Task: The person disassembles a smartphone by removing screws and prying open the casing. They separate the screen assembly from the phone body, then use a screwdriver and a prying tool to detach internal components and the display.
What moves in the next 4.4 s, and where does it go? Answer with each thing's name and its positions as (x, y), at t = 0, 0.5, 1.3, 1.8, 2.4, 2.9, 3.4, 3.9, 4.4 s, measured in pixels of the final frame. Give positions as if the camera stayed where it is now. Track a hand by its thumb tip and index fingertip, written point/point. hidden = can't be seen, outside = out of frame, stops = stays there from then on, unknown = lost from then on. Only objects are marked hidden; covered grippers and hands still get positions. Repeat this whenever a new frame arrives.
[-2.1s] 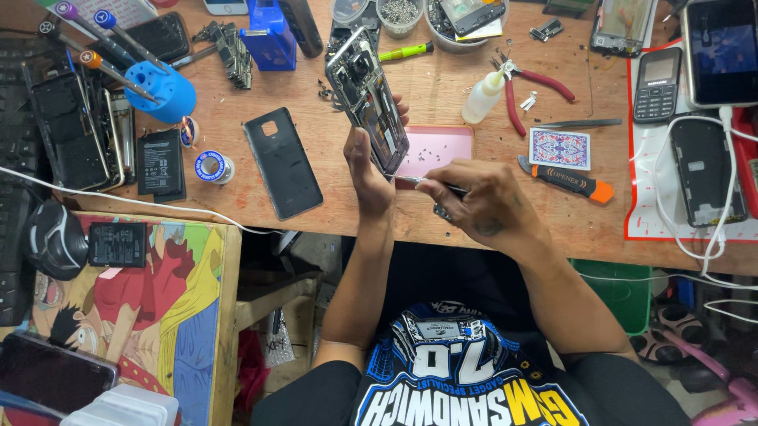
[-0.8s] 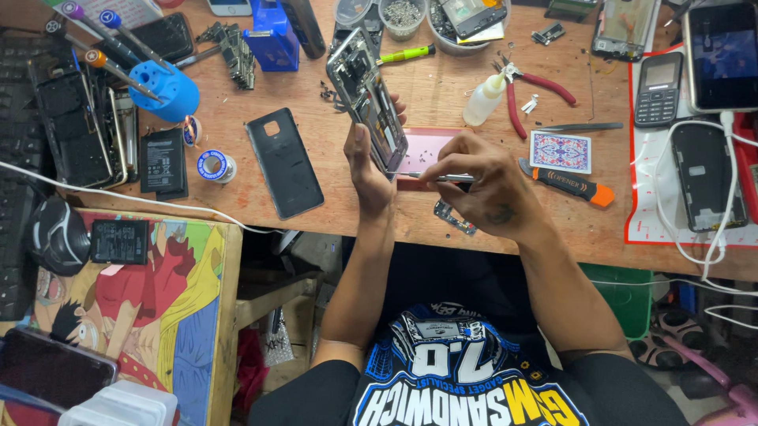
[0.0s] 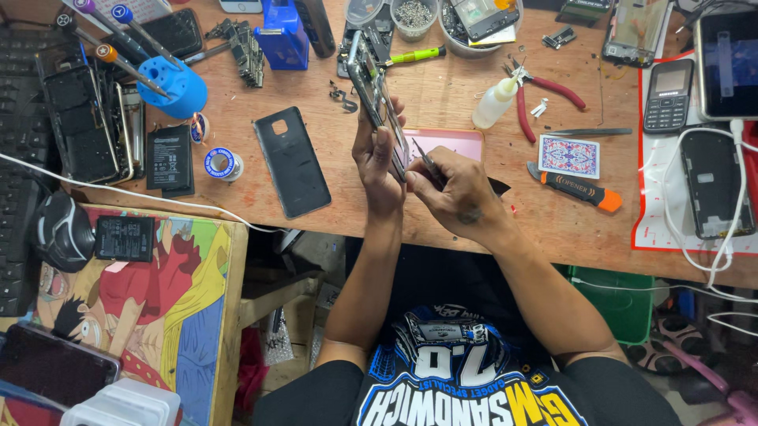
opened smartphone: (378, 104) (387, 107) (430, 127) (567, 155) (570, 138) (525, 152) (375, 112) (373, 87) (372, 84)
silver screwdriver with red cap: (431, 167) (423, 166) (558, 162) hidden hidden (633, 170) (448, 165) (449, 136) (447, 163)
left hand: (381, 130)/(381, 93) (376, 126)/(405, 102) (399, 137)/(446, 114) (542, 157)/(583, 152) (546, 136)/(586, 137) (497, 162)/(542, 148) (356, 133)/(386, 99) (362, 106)/(382, 78) (352, 103)/(389, 78)
right hand: (409, 177)/(413, 173) (407, 179)/(417, 174) (529, 157)/(538, 149) (730, 117)/(744, 83) (727, 110)/(736, 73) (611, 152)/(609, 134) (425, 162)/(423, 145) (439, 150)/(435, 117) (435, 165)/(436, 155)

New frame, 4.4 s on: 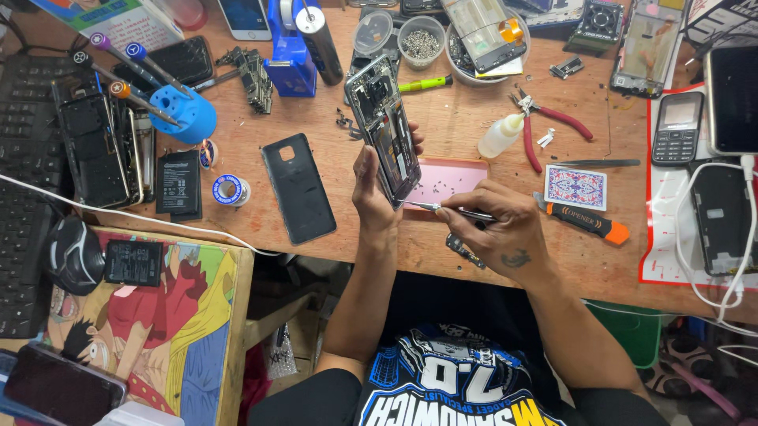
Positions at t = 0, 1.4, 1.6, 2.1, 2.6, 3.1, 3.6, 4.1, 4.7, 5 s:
opened smartphone: (383, 130) (394, 133) (393, 135) (392, 138) (388, 140) (381, 138) (361, 143) (361, 146) (396, 154) (405, 156)
silver screwdriver with red cap: (456, 212) (461, 219) (456, 217) (477, 220) (444, 208) (442, 198) (446, 194) (481, 194) (508, 203) (508, 203)
left hand: (363, 150)/(399, 123) (384, 154)/(406, 123) (383, 154)/(407, 125) (379, 155)/(403, 124) (383, 158)/(398, 125) (371, 160)/(393, 125) (342, 163)/(373, 127) (333, 165)/(375, 129) (360, 167)/(413, 139) (375, 166)/(423, 142)
right hand: (444, 214)/(445, 203) (450, 219)/(447, 202) (451, 216)/(447, 199) (462, 226)/(456, 208) (424, 211)/(426, 204) (429, 199)/(436, 196) (445, 192)/(442, 187) (476, 190)/(472, 167) (491, 200)/(501, 186) (432, 227)/(441, 202)

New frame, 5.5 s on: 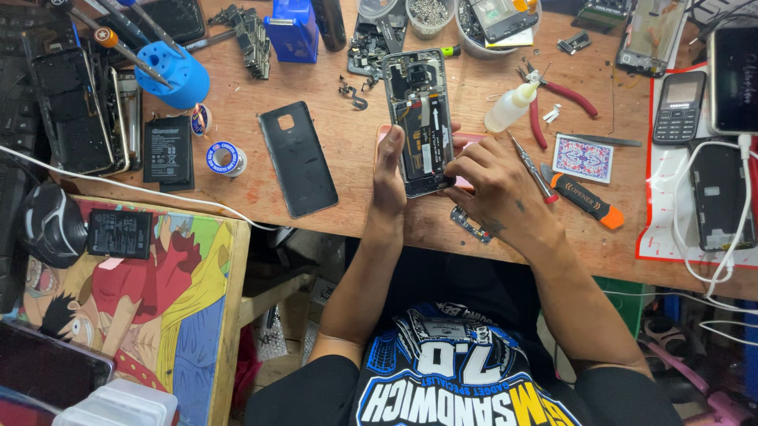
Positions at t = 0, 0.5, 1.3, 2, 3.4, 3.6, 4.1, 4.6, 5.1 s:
opened smartphone: (420, 123) (427, 124) (429, 125) (426, 126) (384, 113) (345, 117) (297, 151) (301, 160) (334, 166)
small narrow circuit board: hidden hidden hidden hidden (472, 166) (466, 148) (396, 146) (378, 156) (378, 156)
left hand: (394, 128)/(441, 114) (403, 130)/(447, 121) (438, 143)/(451, 128) (436, 140)/(450, 127) (400, 128)/(410, 100) (364, 135)/(364, 101) (314, 162)/(310, 129) (320, 173)/(316, 141) (353, 180)/(358, 150)
right hand: (445, 196)/(450, 173) (449, 200)/(455, 176) (461, 197)/(459, 174) (458, 195)/(452, 173) (492, 176)/(500, 166) (490, 160)/(495, 146) (407, 170)/(401, 162) (448, 187)/(436, 169) (502, 207)/(511, 199)

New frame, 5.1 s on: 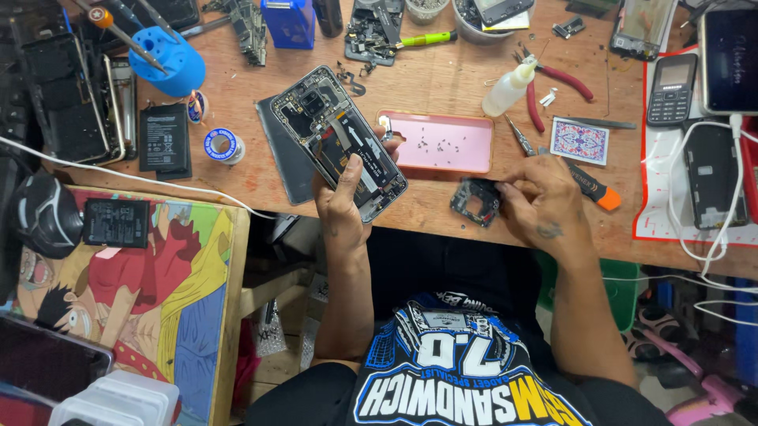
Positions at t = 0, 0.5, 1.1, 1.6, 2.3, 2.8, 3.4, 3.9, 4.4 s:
opened smartphone: (339, 143) (300, 153) (298, 155) (337, 145) (431, 150) (454, 160) (458, 156) (433, 131) (439, 136)
black motherboard cover with camera cutout: (478, 201) (430, 151) (375, 122) (381, 126) (411, 117) stops
left hand: (357, 156)/(362, 127) (318, 164)/(319, 133) (319, 168)/(318, 137) (323, 150)/(355, 124) (392, 151)/(449, 139) (416, 164)/(467, 155) (427, 160)/(471, 148) (413, 145)/(437, 109) (457, 155)/(430, 114)
right hand: (504, 185)/(513, 177) (465, 139)/(475, 125) (411, 122)/(414, 101) (411, 136)/(421, 118) (476, 153)/(489, 141) (473, 159)/(481, 124) (478, 154)/(500, 110) (458, 228)/(474, 181) (476, 204)/(486, 171)

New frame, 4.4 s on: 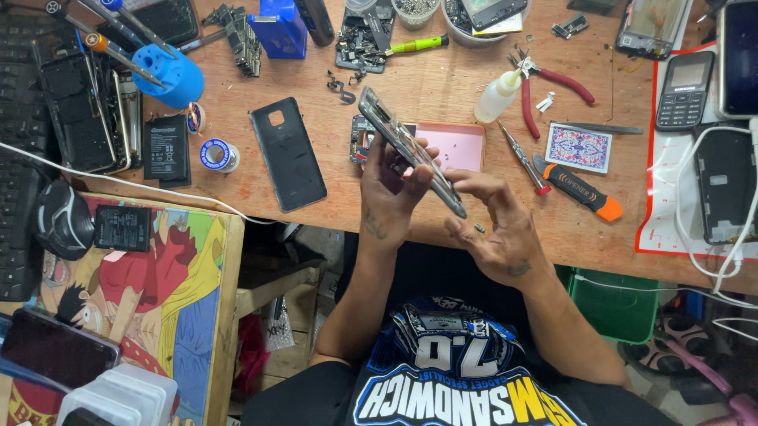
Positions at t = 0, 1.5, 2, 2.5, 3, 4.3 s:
opened smartphone: (411, 151) (419, 184) (431, 204) (435, 213) stops
black and orange prying tool: (579, 188) (584, 199) (624, 180) (590, 151) (576, 155) (570, 157)
left hand: (426, 172)/(405, 127) (379, 156)/(432, 138) (390, 175)/(450, 173) (401, 187)/(456, 195) (407, 185)/(457, 198) (408, 189)/(455, 202)
right hand: (447, 221)/(457, 188) (582, 207)/(605, 201) (646, 197)/(645, 174) (544, 161)/(545, 141) (500, 164)/(531, 143) (496, 167)/(525, 147)

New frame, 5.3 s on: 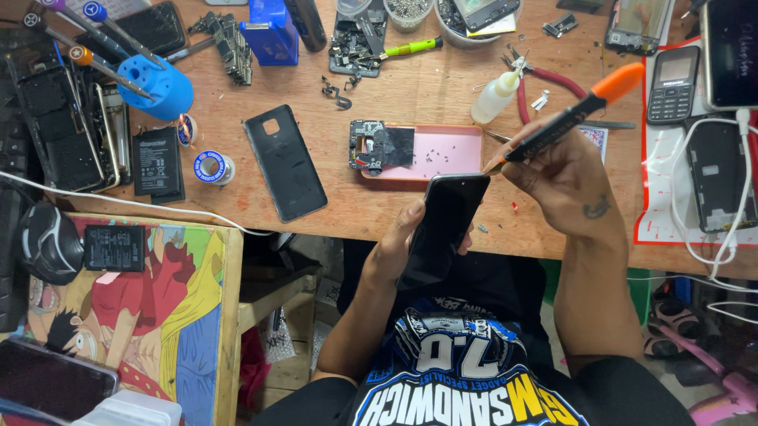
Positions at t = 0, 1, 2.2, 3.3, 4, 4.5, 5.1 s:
opened smartphone: (444, 230) (446, 238) (438, 226) (443, 246) (439, 240) (441, 242) (439, 233)
black and orange prying tool: (566, 120) (539, 116) (547, 198) (558, 127) (544, 125) (536, 118) (526, 138)
left hand: (416, 201)/(464, 216) (417, 206)/(474, 219) (410, 206)/(459, 205) (417, 222)/(468, 230) (414, 211)/(465, 223) (416, 210)/(469, 226) (420, 213)/(463, 231)
right hand: (505, 172)/(514, 146) (511, 173)/(499, 154) (483, 179)/(500, 169) (503, 198)/(506, 175) (498, 190)/(500, 169) (494, 191)/(495, 171) (458, 187)/(463, 164)

